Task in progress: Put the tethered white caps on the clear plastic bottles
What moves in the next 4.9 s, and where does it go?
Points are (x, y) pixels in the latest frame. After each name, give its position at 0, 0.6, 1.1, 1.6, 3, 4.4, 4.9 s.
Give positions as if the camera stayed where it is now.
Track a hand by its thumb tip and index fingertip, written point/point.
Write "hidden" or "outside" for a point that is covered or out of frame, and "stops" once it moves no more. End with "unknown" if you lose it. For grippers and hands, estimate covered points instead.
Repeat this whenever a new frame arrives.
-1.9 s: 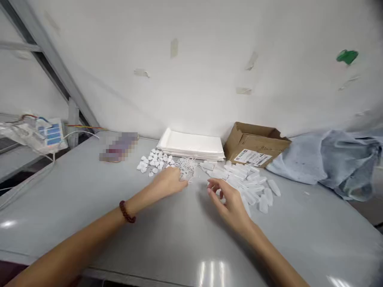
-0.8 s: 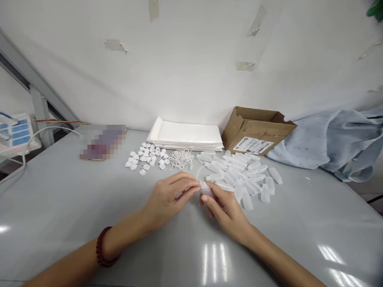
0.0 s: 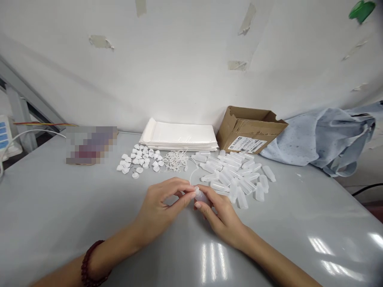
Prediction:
clear plastic bottle: (202, 197) (203, 194) (199, 194) (200, 199) (160, 205) (114, 201) (109, 200)
tethered white cap: (195, 187) (197, 184) (199, 186) (201, 185) (163, 188) (121, 186) (116, 186)
left hand: (192, 192)/(196, 193) (190, 193)/(202, 188) (201, 204)/(204, 187) (200, 200)/(204, 185) (161, 212)/(166, 189) (118, 210)/(129, 185) (114, 212)/(125, 183)
right hand: (197, 202)/(190, 190) (197, 200)/(193, 183) (199, 194)/(197, 187) (199, 189)/(198, 180) (195, 196)/(195, 181) stops

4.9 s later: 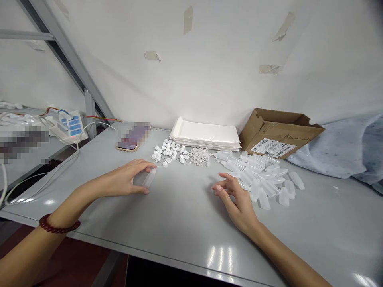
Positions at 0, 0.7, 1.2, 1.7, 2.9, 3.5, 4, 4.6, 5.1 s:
clear plastic bottle: hidden hidden (228, 175) (230, 177) (222, 182) (222, 181) (227, 188) (227, 190) (218, 194)
tethered white cap: hidden hidden (204, 165) (208, 170) (210, 174) (215, 171) (226, 176) (227, 177) (220, 182)
left hand: (150, 190)/(157, 169) (194, 162)/(192, 165) (196, 166)/(198, 171) (203, 173)/(203, 177) (206, 173)/(202, 182) (208, 167)/(212, 179) (218, 193)/(225, 179) (219, 196)/(225, 183) (212, 199)/(220, 184)
right hand: (218, 186)/(218, 176) (240, 171)/(238, 169) (231, 176)/(227, 176) (232, 182)/(223, 173) (221, 189)/(218, 169) (222, 187)/(216, 178) (223, 184)/(218, 177) (223, 184)/(221, 180) (217, 190)/(217, 183)

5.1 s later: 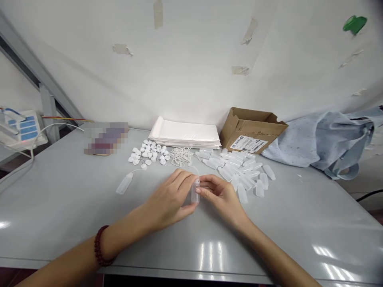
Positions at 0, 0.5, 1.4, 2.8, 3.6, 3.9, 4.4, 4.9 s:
clear plastic bottle: (195, 193) (133, 188) (128, 186) (132, 185) stops
tethered white cap: (197, 180) (139, 175) stops
clear plastic bottle: (216, 203) (216, 203) (216, 203) (223, 201) (205, 181) (202, 184) (202, 187) (202, 188)
tethered white cap: hidden hidden hidden hidden (192, 170) (198, 175) (200, 178) (201, 180)
left hand: (193, 198)/(200, 182) (133, 195)/(142, 179) (129, 193)/(139, 176) (182, 164)/(180, 168) (189, 173)/(192, 173) (193, 180)/(199, 183) (195, 184)/(203, 183) (194, 185)/(202, 185)
right hand: (196, 189)/(197, 182) (208, 172)/(204, 175) (210, 172)/(206, 176) (222, 201)/(213, 200) (206, 185)/(200, 177) (204, 189)/(196, 181) stops

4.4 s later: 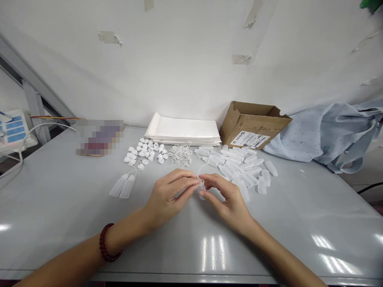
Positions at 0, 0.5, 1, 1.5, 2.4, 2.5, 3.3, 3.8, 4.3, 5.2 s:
clear plastic bottle: (202, 190) (202, 191) (204, 192) (200, 195) (199, 193) (198, 194) (139, 191) (134, 189) stops
tethered white cap: (200, 179) (201, 180) (204, 178) (204, 178) (202, 179) (200, 180) (143, 178) (138, 177) stops
left hand: (194, 185)/(203, 184) (194, 186)/(202, 186) (207, 202)/(206, 180) (205, 205)/(209, 185) (203, 202)/(205, 181) (202, 200)/(206, 180) (145, 201)/(147, 179) (140, 202)/(142, 179) (137, 204)/(141, 179) (137, 155)/(135, 161)
right hand: (202, 192)/(197, 178) (203, 189)/(199, 181) (208, 185)/(200, 177) (206, 182)/(192, 186) (205, 179)/(193, 182) (202, 181)/(192, 186) (204, 180)/(197, 184) (205, 178)/(198, 184) stops

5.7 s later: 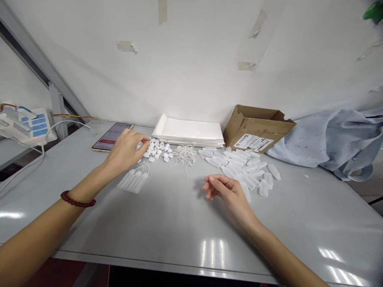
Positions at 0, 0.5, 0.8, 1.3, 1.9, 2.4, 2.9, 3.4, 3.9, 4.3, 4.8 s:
clear plastic bottle: hidden (220, 180) (220, 179) (210, 181) (217, 171) (210, 174) (209, 176) (206, 179) (204, 183) (204, 183) (208, 180)
tethered white cap: (186, 170) (187, 168) (187, 167) (197, 176) (197, 172) (196, 172) (198, 173) (196, 178) (195, 176) (196, 175) (206, 171)
left hand: (151, 142)/(150, 145) (186, 166)/(183, 174) (181, 168)/(179, 175) (188, 179)/(186, 182) (188, 174)/(187, 179) (187, 173)/(186, 177) (192, 178)/(192, 182) (199, 174)/(201, 173) (203, 177)/(205, 180) (203, 178)/(206, 183) (206, 190)/(210, 173)
right hand: (210, 176)/(204, 183) (225, 175)/(222, 173) (225, 183)/(213, 177) (210, 184)/(202, 173) (220, 170)/(220, 165) (214, 176)/(217, 173) (211, 178)/(214, 176) (208, 181)/(210, 179) (203, 188)/(205, 176) (201, 189)/(201, 176) (206, 183)/(207, 175)

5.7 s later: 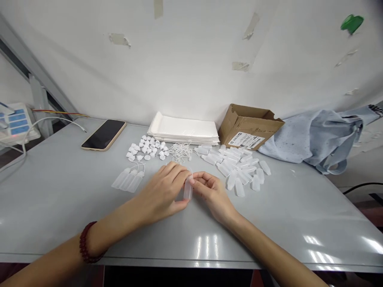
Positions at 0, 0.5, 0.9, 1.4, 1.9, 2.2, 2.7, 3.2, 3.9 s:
clear plastic bottle: (188, 189) (146, 185) (143, 184) stops
tethered white cap: (191, 177) (150, 175) (148, 174) stops
clear plastic bottle: hidden hidden hidden hidden hidden (210, 159) (209, 159) (205, 162) (212, 175)
tethered white cap: hidden hidden hidden hidden hidden hidden (181, 166) (188, 162) (196, 173)
left hand: (184, 193)/(191, 181) (146, 192)/(154, 178) (141, 193)/(149, 177) (141, 192)/(148, 175) (157, 177)/(159, 163) (169, 163)/(167, 168) (176, 170)/(174, 174) (185, 166)/(186, 165) (191, 169)/(193, 173)
right hand: (190, 179)/(189, 179) (182, 190)/(182, 182) (186, 190)/(183, 183) (187, 190)/(185, 184) (204, 173)/(202, 168) (223, 163)/(220, 160) (218, 167)/(211, 162) (209, 166)/(207, 164) (200, 175)/(199, 180)

